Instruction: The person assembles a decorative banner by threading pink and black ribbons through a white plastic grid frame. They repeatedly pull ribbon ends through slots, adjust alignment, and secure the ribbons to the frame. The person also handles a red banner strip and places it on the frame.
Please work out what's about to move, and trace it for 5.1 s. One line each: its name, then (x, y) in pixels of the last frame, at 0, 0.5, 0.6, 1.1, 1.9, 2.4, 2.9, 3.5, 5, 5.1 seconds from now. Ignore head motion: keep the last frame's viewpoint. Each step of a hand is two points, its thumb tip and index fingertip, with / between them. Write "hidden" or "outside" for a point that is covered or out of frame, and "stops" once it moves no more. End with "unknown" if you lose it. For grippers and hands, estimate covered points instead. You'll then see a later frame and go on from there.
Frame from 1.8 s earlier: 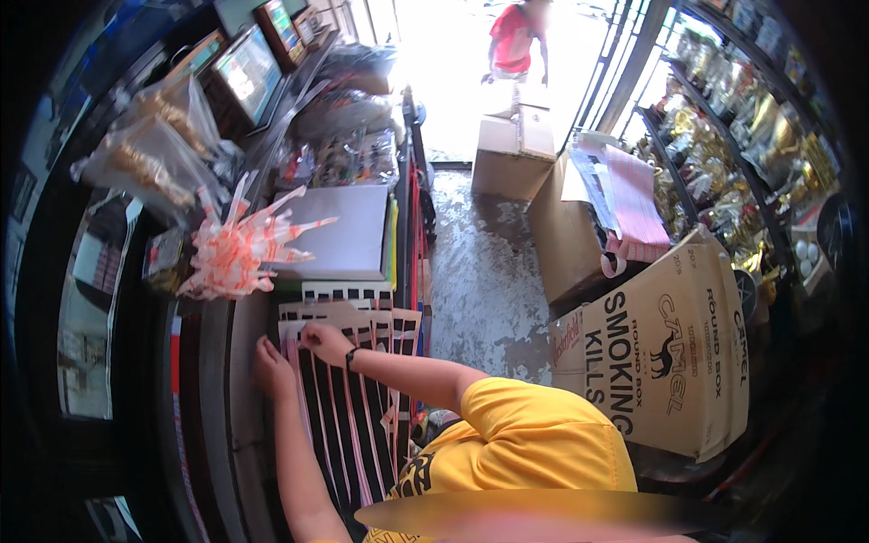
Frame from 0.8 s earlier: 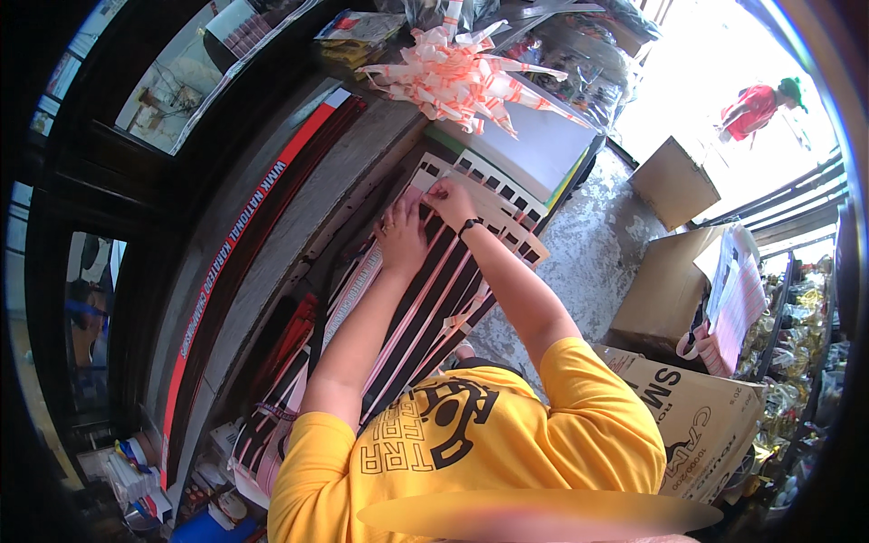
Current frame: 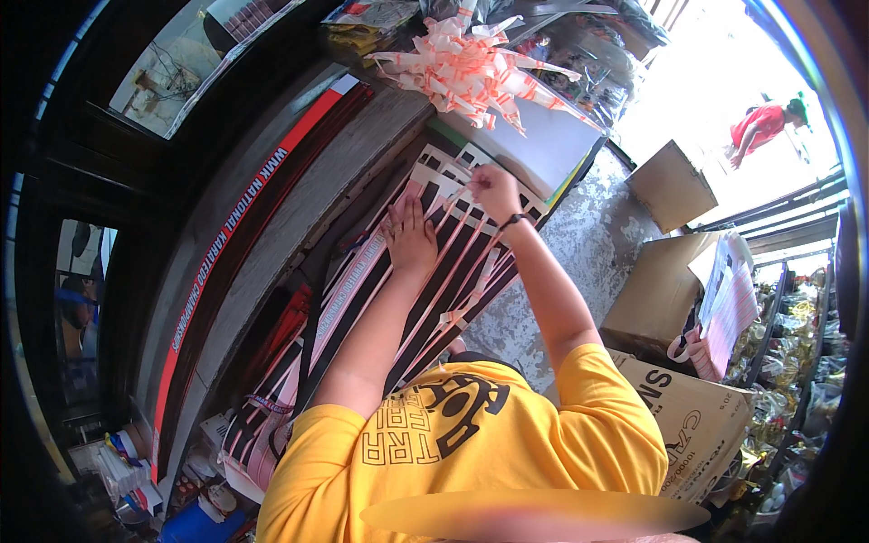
strip of masking tape: (464, 194) (498, 212) (498, 213) (516, 222) (559, 240) (511, 250) (499, 264) (519, 253) (402, 413) (403, 415)
left hand: (429, 224)/(415, 198) (427, 222)/(415, 198) (427, 221)/(414, 195) (463, 246)/(454, 218) (463, 244)/(456, 215) (436, 280)/(442, 263) (451, 369)/(453, 363) (445, 357)/(450, 354) (415, 443)/(416, 433) (414, 444)/(414, 436)
right hand: (469, 189)/(470, 186) (535, 207)/(537, 205) (532, 212)/(536, 210) (542, 223)/(547, 223) (588, 244)/(591, 245) (518, 261)/(522, 256) (498, 289)/(503, 258) (537, 273)/(533, 265) (356, 236)/(353, 234) (361, 228)/(358, 227)

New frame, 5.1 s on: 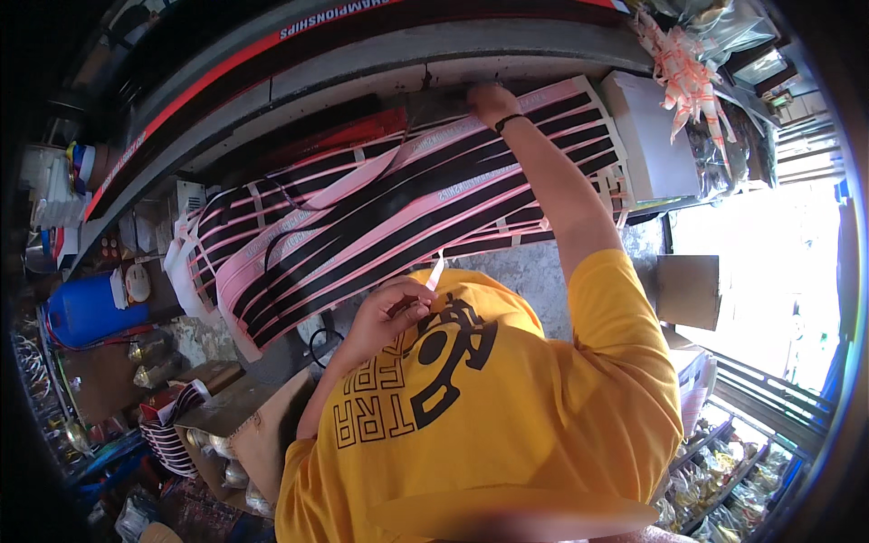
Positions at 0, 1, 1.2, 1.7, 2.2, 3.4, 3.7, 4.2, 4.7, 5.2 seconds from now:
strip of masking tape: (436, 271) (434, 264) (432, 265) (429, 264) (424, 258) (415, 209) (504, 144) (553, 160) (546, 157) (551, 166)
small blue thread snips: hidden (457, 237) (460, 236) (451, 239) (448, 240) (469, 238) (567, 241) (600, 251) (555, 198) (561, 187)
left hand: (425, 310)/(432, 300) (428, 297)/(434, 292) (426, 296)/(432, 291) (424, 293)/(430, 289) (413, 276)/(420, 273) (420, 240)/(426, 233) (523, 218)/(528, 197) (549, 189)/(549, 184) (538, 166)/(545, 163) (541, 170)/(544, 166)
right hand: (477, 105)/(473, 103) (476, 238)/(457, 226) (479, 238)/(460, 225) (468, 236)/(447, 229) (465, 241)/(446, 233) (487, 243)/(470, 232) (571, 246)/(569, 229) (601, 259)/(604, 244) (561, 209)/(565, 193) (567, 196)/(566, 181)

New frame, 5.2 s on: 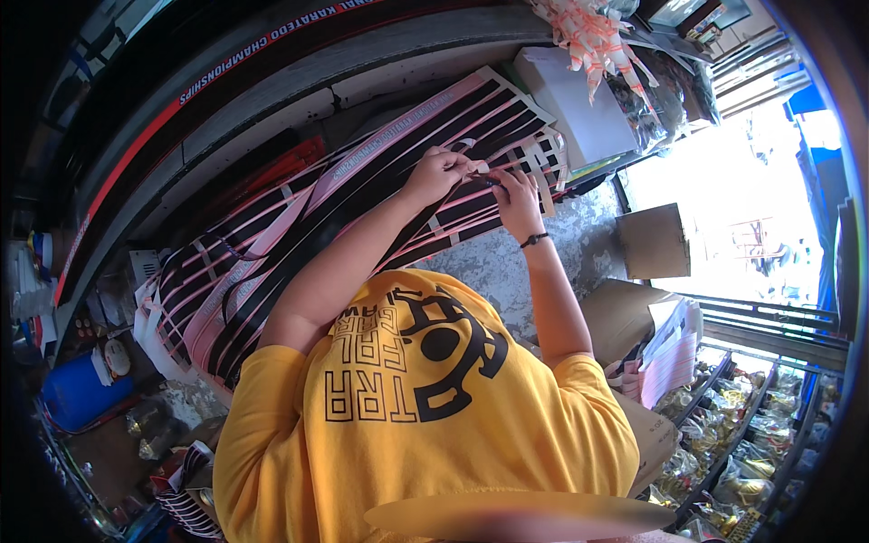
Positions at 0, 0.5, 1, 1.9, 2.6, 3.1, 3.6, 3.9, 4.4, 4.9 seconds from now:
strip of masking tape: (475, 163) (476, 168) (476, 167) (479, 165) (493, 138) (540, 121) (547, 110) (540, 101) (550, 102) (549, 105)
small blue thread snips: (489, 181) (492, 181) (492, 183) (487, 187) (525, 228) (545, 256) (557, 224) (543, 158) (528, 149) (528, 147)
left hand: (465, 169)/(468, 164) (471, 169)/(476, 165) (471, 169)/(477, 165) (472, 168)/(480, 166) (495, 154)/(494, 123) (545, 156)/(551, 142) (535, 116)/(529, 115) (534, 114)/(528, 112) (549, 118)/(541, 115) (550, 121)/(542, 116)
right hand: (497, 188)/(493, 173) (496, 188)/(490, 175) (490, 187)/(487, 175) (484, 188)/(485, 178) (524, 232)/(524, 222) (546, 265)/(547, 257) (555, 230)/(561, 218) (542, 164)/(552, 155) (521, 149)/(536, 152) (523, 144)/(536, 146)

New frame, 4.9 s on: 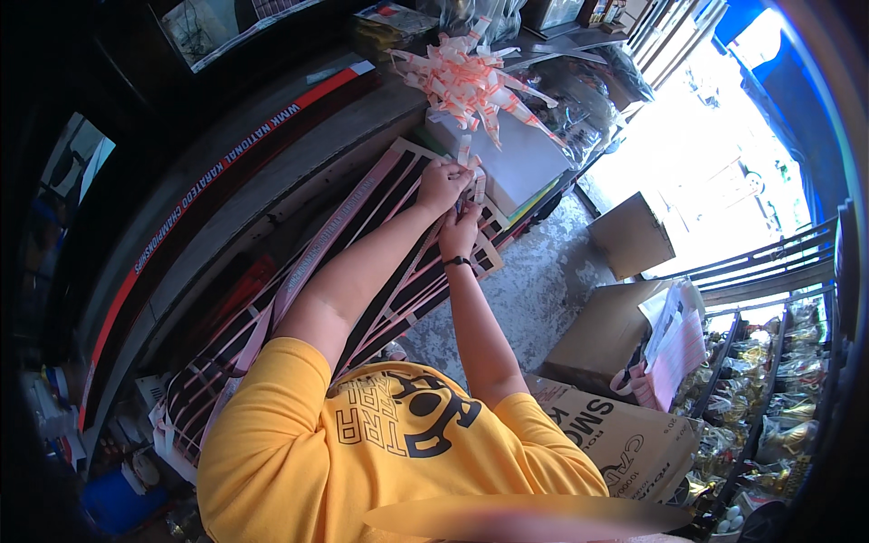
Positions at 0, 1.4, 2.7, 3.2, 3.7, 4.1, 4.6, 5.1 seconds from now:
pink transfer sheet with black ribbons: (342, 271) (342, 271) (294, 352) (300, 355) (301, 351) (297, 352) (300, 347) (304, 339)
strip of masking tape: (467, 159) (468, 50) hidden hidden hidden hidden hidden hidden
strip of masking tape: hidden hidden (224, 473) (224, 466) (214, 458) (204, 454) (193, 439) (193, 432)
small blue thread snips: (460, 206) (464, 260) (326, 306) (224, 410) (213, 419) stops
left hand: (472, 175)/(465, 171) (454, 58)/(458, 41) (218, 417)/(200, 427) (188, 435)/(189, 435) (184, 437)/(188, 436) (185, 437)/(188, 438) (187, 430)/(191, 433) (188, 426)/(191, 426)
right hand: (453, 206)/(468, 203) (458, 266)/(468, 257) (320, 321)/(305, 309) (227, 423)/(218, 415) (210, 436)/(208, 429) stops

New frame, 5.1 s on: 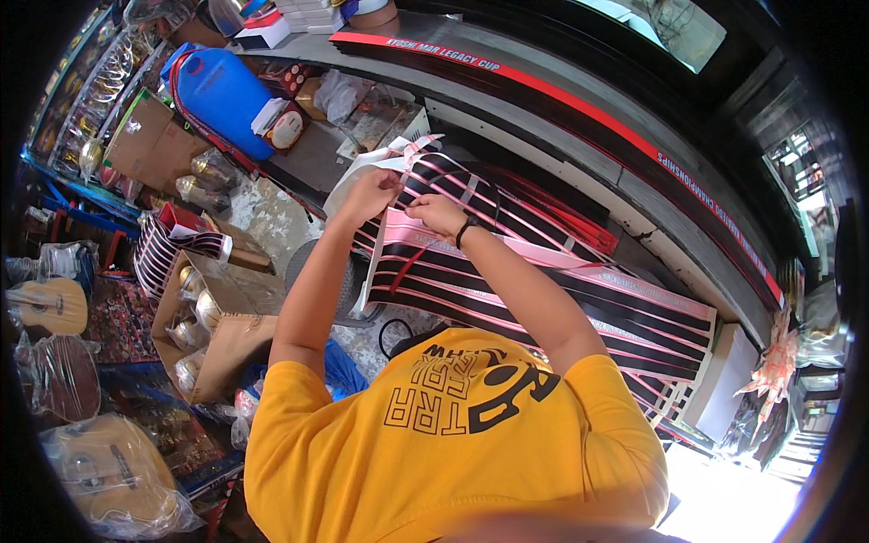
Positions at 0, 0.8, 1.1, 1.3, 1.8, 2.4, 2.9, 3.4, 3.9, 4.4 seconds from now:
pink transfer sheet with black ribbons: (527, 285) (537, 290) (553, 291) stops
strip of masking tape: (394, 194) (402, 152) (420, 158) (456, 128) (577, 250) (749, 314) hidden hidden hidden hidden
small blue thread snips: (414, 208) (445, 212) (514, 249) (526, 261) (589, 287) (610, 305) (606, 302) (598, 300) (583, 293) (578, 292)
left hand: (401, 187)/(399, 190) (403, 172)/(397, 169) (424, 149)/(415, 150) (438, 112)/(431, 115) (565, 249)/(567, 229) (616, 334)/(620, 306) (603, 328)/(608, 317) (585, 313)/(591, 302) (525, 277)/(525, 261) (423, 278)/(426, 242)
right hand: (403, 211)/(405, 212) (441, 219)/(443, 213) (515, 262)/(521, 248) (530, 274)/(537, 262) (594, 289)/(614, 259) (769, 337)/(771, 331) (785, 363)/(782, 357) (799, 358)/(803, 359) (820, 348)/(822, 347) (580, 303)/(582, 290)

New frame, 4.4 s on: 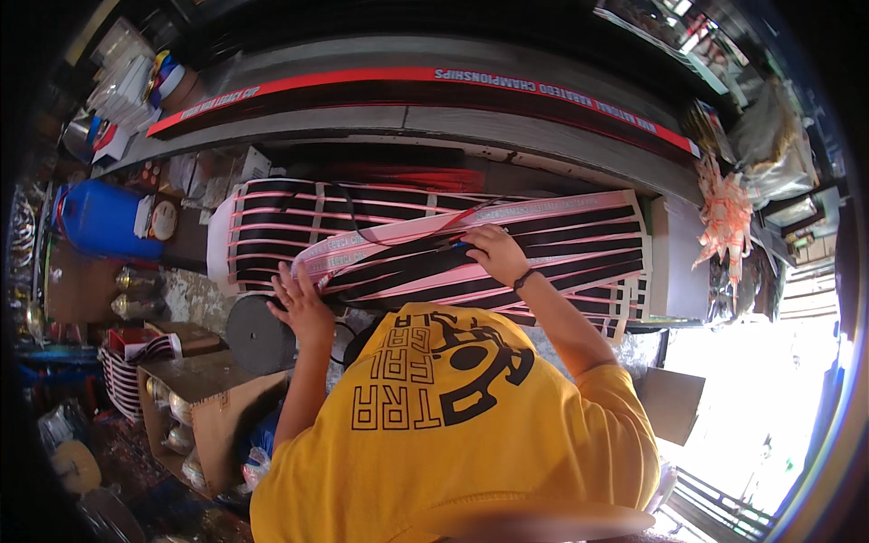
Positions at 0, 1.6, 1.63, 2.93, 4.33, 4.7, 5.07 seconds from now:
pink transfer sheet with black ribbons: (455, 255) (437, 258) stops
small blue thread snips: (459, 243) (496, 184) (495, 184) (536, 178) stops
red printed ribbon with black back: (455, 217) (455, 217) (455, 217) (436, 202) (406, 293) (407, 276) (406, 250)
left hand: (315, 297)/(300, 265) (383, 268)/(369, 241) (384, 265)/(370, 238) (219, 243)/(213, 222) (116, 329)/(114, 322) (119, 301)/(122, 289) (130, 273)/(135, 267)
right hand: (471, 251)/(467, 238) (497, 203)/(493, 193) (492, 204)/(489, 194) (671, 224)/(665, 201) (607, 281)/(606, 260) (632, 260)/(629, 263) (629, 238)/(626, 251)

